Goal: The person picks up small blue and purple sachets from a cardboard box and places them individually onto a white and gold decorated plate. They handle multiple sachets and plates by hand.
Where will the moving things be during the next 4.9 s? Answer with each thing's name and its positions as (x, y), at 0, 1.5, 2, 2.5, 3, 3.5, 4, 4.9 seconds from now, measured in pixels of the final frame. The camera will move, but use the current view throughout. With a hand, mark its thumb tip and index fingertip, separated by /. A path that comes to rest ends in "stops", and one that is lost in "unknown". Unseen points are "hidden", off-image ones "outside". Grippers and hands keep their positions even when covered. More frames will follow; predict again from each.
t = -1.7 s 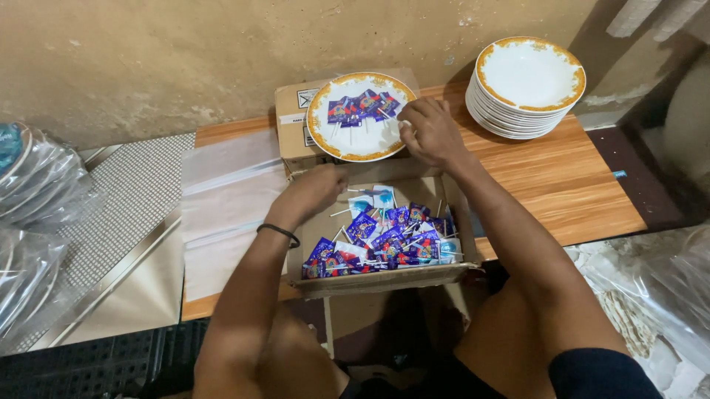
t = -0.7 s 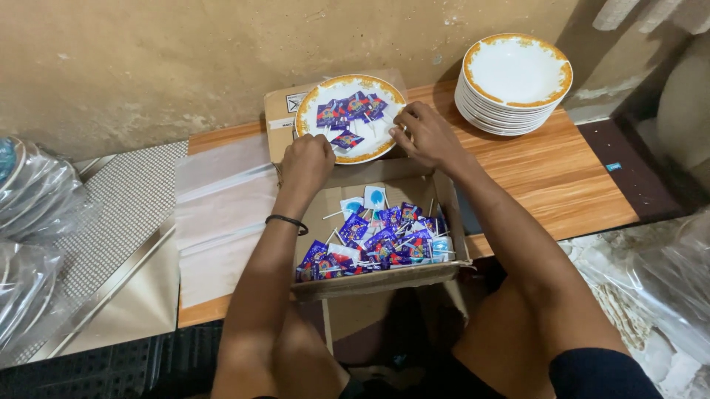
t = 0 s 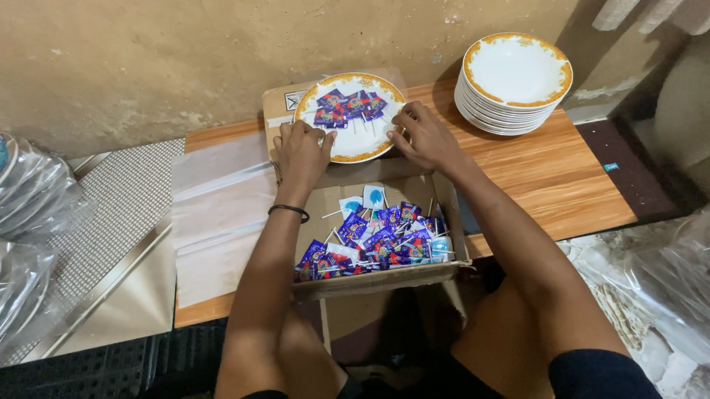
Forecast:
purple lollipop sachet: hidden (377, 199) (378, 141) (377, 120) (359, 122) stops
purple lollipop sachet with blue candy: (352, 206) (347, 207) (346, 203) (345, 203) (344, 202) (340, 197) (334, 140) (322, 122)
left hand: (332, 137)/(322, 140) (324, 209)/(324, 216) (321, 205)/(321, 211) (322, 204)/(322, 209) (322, 204)/(320, 210) (313, 201)/(311, 206) (308, 153)/(312, 150) (320, 148)/(318, 143)
right hand: (389, 134)/(395, 123) (395, 186)/(390, 179) (406, 135)/(405, 131) (398, 131)/(402, 129) (375, 152)/(377, 149) (392, 138)/(406, 147) (411, 149)/(429, 155) (405, 153)/(425, 157)

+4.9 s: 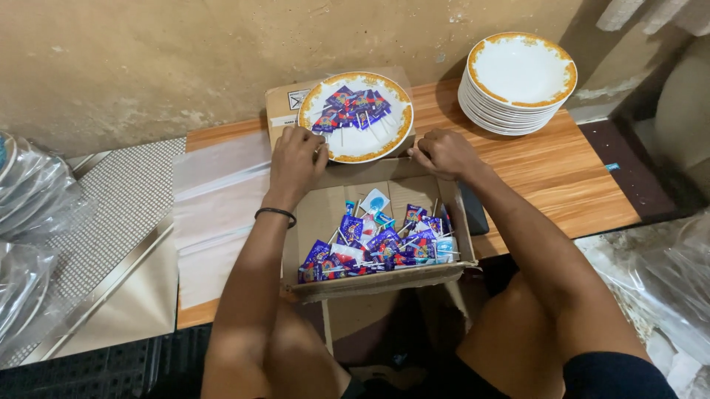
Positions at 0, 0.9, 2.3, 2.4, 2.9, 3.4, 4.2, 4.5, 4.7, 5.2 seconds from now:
purple lollipop sachet with blue candy: (375, 202) (373, 202) (382, 125) (382, 129) (390, 124) (394, 105) (384, 97) stops
purple lollipop sachet: hidden hidden (333, 223) (333, 223) (335, 222) (340, 219) (363, 216) (347, 139) (341, 137) (340, 124)
left hand: (324, 148)/(322, 143) (358, 191)/(341, 200) (316, 200)/(315, 206) (316, 199)/(315, 205) (316, 200)/(316, 206) (318, 202)/(316, 207) (334, 201)/(338, 201) (322, 149)/(323, 145) (317, 145)/(315, 144) (319, 139)/(319, 135)
right hand: (410, 153)/(430, 157) (389, 201)/(392, 193) (402, 132)/(403, 126) (402, 134)/(401, 128) (414, 130)/(419, 128) (402, 123)/(405, 121) (405, 132)/(408, 126) (405, 136)/(410, 128) (403, 136)/(409, 127) (400, 141)/(406, 126)

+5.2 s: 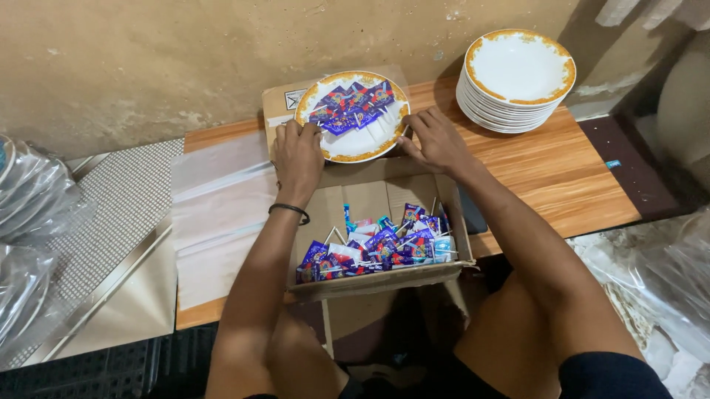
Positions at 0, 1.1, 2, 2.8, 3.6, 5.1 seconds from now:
purple lollipop sachet: (337, 123) (325, 107) stops
purple lollipop sachet with red candy: hidden hidden hidden (381, 132) (374, 114) (356, 115)
purple lollipop sachet with blue candy: hidden hidden hidden (345, 215) (346, 210) (343, 132)
left hand: (316, 138)/(316, 135) (326, 143)/(318, 124) (343, 237)/(341, 239) (322, 207)/(317, 210) (321, 205)/(319, 208) (315, 150)/(322, 145)
right hand: (397, 139)/(403, 124) (395, 144)/(398, 124) (400, 237)/(402, 236) (407, 137)/(406, 130) (404, 121)/(405, 117) (400, 131)/(408, 132)

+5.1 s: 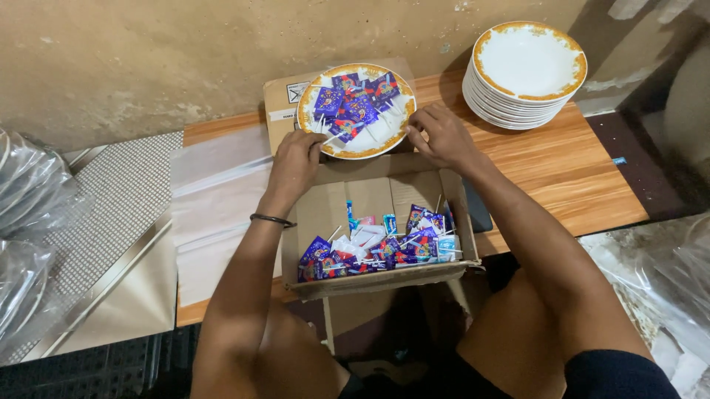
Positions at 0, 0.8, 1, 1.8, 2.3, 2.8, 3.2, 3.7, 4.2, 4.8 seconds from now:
purple lollipop sachet with red candy: hidden hidden hidden hidden (373, 238) (377, 122) (373, 132) (391, 104) (374, 104) (375, 103)
purple lollipop sachet with red candy: (317, 249) (317, 249) (317, 249) (317, 249) (319, 234) (336, 193) (337, 198) (338, 201) (339, 193) (330, 128)
left hand: (318, 146)/(325, 140) (325, 131)/(327, 129) (329, 135)/(329, 135) (340, 235)/(332, 234) (328, 205)/(326, 213) (320, 192)/(312, 189) (314, 190)/(309, 194) (309, 189)/(306, 194) (309, 193)/(307, 200) (314, 148)/(313, 143)
right hand: (405, 127)/(413, 128) (400, 130)/(410, 127) (399, 130)/(410, 125) (383, 236)/(380, 225) (400, 226)/(396, 224) (409, 124)/(408, 121) (405, 131)/(404, 127) (416, 117)/(414, 109) (392, 127)/(392, 124) (389, 125)/(393, 120)

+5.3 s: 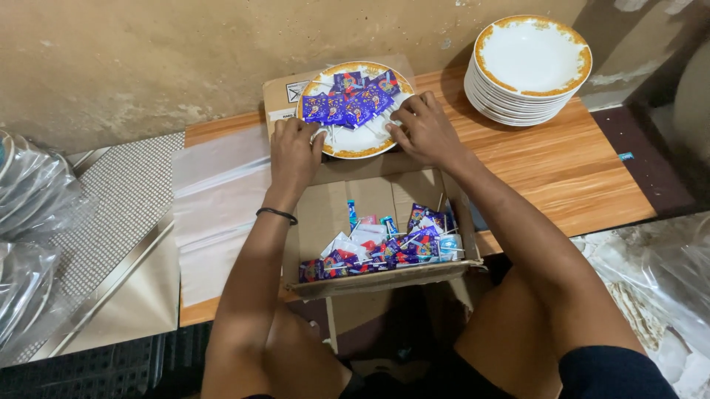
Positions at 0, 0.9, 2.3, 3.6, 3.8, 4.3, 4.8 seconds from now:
purple lollipop sachet: hidden hidden (396, 200) (367, 123) (377, 117) (372, 112) (367, 114)
left hand: (323, 134)/(318, 129) (360, 230)/(354, 228) (331, 194)/(323, 195) stops
right hand: (389, 126)/(394, 118) (388, 248)/(393, 241) (401, 188)/(396, 184) (392, 119)/(385, 114) (398, 118)/(394, 113) (385, 132)/(377, 129) (387, 141)/(375, 126)

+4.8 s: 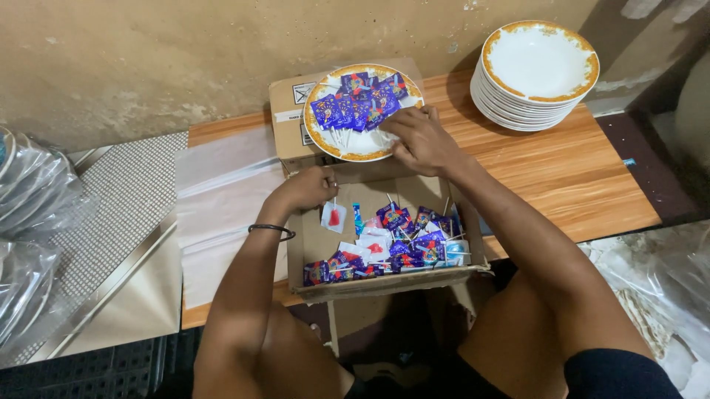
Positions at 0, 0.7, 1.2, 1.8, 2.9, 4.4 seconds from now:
purple lollipop sachet with red candy: (333, 217) (348, 130) (334, 112) (324, 113) stops
purple lollipop sachet: hidden hidden hidden hidden (385, 216) (407, 104)
purple lollipop sachet with red candy: hidden hidden hidden hidden (361, 234) (342, 193)
left hand: (337, 193)/(332, 195) (328, 147)/(324, 144) (335, 132)/(328, 133) (352, 154)/(348, 148) (348, 232)/(350, 234) (330, 205)/(329, 197)
right hand: (395, 144)/(382, 129) (419, 125)/(417, 118) (415, 128)/(416, 116) (419, 137)/(426, 129) (394, 206)/(386, 203) (419, 125)/(417, 116)

